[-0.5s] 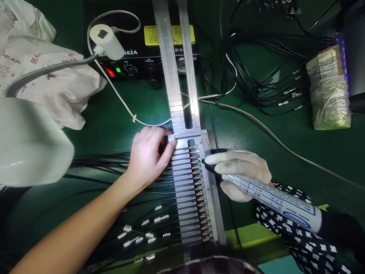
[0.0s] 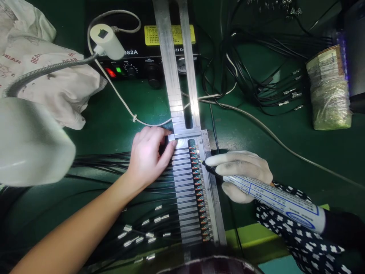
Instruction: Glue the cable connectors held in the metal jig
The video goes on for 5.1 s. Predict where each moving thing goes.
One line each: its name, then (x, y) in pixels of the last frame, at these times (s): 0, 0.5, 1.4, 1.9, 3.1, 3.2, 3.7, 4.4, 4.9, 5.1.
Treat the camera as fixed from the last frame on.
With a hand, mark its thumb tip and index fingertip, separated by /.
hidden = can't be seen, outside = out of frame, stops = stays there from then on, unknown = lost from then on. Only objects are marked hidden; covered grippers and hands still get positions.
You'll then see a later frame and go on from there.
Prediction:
glue syringe with white and blue label: (279, 202) (276, 195) (275, 208) (277, 209) (279, 220) (280, 220) (281, 220) (290, 239) (281, 230) (283, 232)
right hand: (220, 178)/(217, 175) (218, 174)/(216, 169) (219, 183)/(217, 179) (221, 183)/(218, 179) (220, 189)/(217, 187) (220, 191)/(218, 187) (222, 191)/(220, 187) (227, 199)/(223, 198) stops

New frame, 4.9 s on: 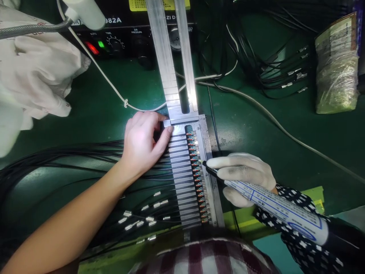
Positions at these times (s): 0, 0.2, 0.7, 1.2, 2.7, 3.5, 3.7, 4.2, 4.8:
glue syringe with white and blue label: (281, 209) (282, 211) (280, 208) (284, 222) (282, 216) (284, 233) (284, 229) (288, 233) (286, 228)
right hand: (221, 181)/(219, 179) (223, 181)/(220, 181) (220, 179)/(218, 177) (224, 190)/(222, 188) (224, 186)/(222, 185) (226, 196)/(223, 196) (227, 193)/(223, 194) (229, 196)/(225, 198) (228, 194)/(224, 194)

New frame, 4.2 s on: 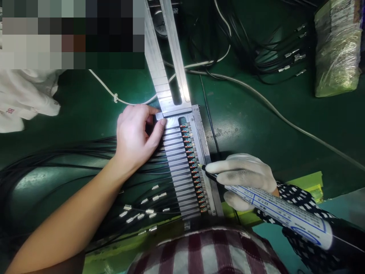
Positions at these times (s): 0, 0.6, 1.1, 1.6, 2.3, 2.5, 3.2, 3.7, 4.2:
glue syringe with white and blue label: (283, 213) (281, 208) (279, 205) (280, 219) (284, 220) (282, 218) (284, 230) (282, 225) (285, 228)
right hand: (225, 183)/(220, 184) (223, 181)/(218, 180) (221, 179)/(218, 179) (222, 189)/(219, 188) (225, 191)/(220, 191) (224, 188)/(221, 190) (227, 199)/(223, 198) (225, 196)/(220, 194) (227, 200)/(222, 196)

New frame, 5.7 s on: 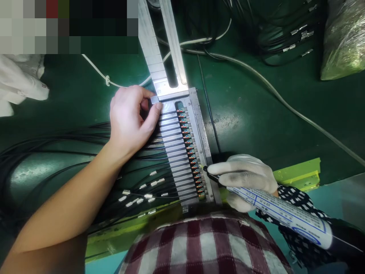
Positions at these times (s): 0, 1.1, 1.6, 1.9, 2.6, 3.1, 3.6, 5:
glue syringe with white and blue label: (283, 214) (285, 224) (282, 220) (285, 223) (282, 220) (282, 229) (284, 230) (283, 237)
right hand: (226, 185)/(220, 186) (227, 193)/(224, 191) (226, 192)/(221, 191) (228, 197)/(222, 191) (227, 192)/(223, 190) (227, 200)/(223, 197) (228, 203)/(222, 198) (229, 209)/(225, 203)

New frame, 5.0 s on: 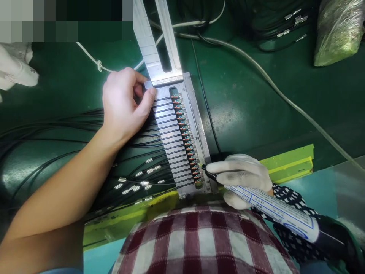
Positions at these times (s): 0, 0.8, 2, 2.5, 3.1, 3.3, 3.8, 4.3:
glue syringe with white and blue label: (275, 209) (279, 212) (278, 222) (277, 218) (280, 221) (278, 220) (281, 222) (278, 228)
right hand: (224, 188)/(220, 184) (225, 190)/(220, 186) (225, 198)/(223, 193) (224, 197)/(221, 190) (227, 198)/(222, 192) (225, 196)/(221, 191) (228, 199)/(223, 191) (226, 204)/(221, 196)

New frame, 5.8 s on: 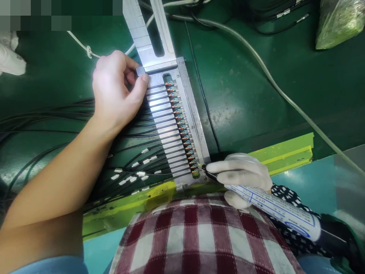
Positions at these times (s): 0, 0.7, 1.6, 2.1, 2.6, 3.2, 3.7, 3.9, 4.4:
glue syringe with white and blue label: (277, 209) (283, 219) (279, 220) (278, 219) (276, 216) (278, 230) stops
right hand: (225, 191)/(218, 183) (233, 203)/(224, 187) (225, 198)/(220, 190) (226, 198)/(219, 188) (223, 194)/(219, 186) (226, 207)/(221, 196) (225, 203)/(223, 194) stops

